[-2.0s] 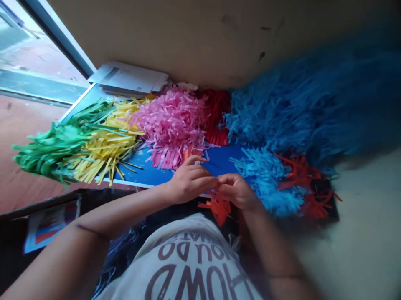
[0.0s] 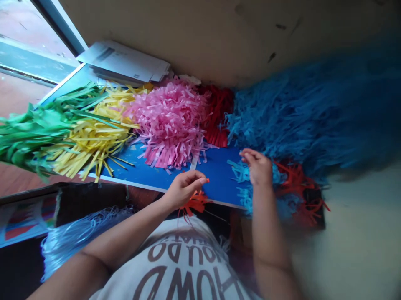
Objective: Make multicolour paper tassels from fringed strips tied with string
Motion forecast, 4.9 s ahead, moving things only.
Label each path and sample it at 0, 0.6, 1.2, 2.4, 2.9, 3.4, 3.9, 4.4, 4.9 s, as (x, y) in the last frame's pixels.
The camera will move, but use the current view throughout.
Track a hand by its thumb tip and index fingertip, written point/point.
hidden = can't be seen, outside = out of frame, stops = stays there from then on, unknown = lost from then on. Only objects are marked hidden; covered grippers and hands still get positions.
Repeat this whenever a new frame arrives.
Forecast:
orange fringed paper tassel: (195, 203) (203, 200) (208, 197) (204, 192) (208, 194) (211, 210) (195, 227) (164, 225) (200, 210)
thin white string: (216, 216) hidden hidden hidden hidden (227, 221) (236, 226) (247, 222) (252, 215)
left hand: (210, 177)/(206, 182) (213, 178)/(211, 180) (214, 183)/(213, 184) (216, 193)/(216, 191) (216, 198)/(213, 198) (223, 211)/(222, 213) (231, 231)/(227, 234) (195, 220)/(189, 225) (218, 196)/(214, 196)
right hand: (245, 152)/(244, 150) (218, 179)/(219, 177) (218, 185)/(221, 183) (222, 192)/(218, 192) (223, 199)/(219, 195) (242, 218)/(236, 222) (265, 223)/(253, 224) (362, 224)/(360, 228) (256, 201)/(248, 197)

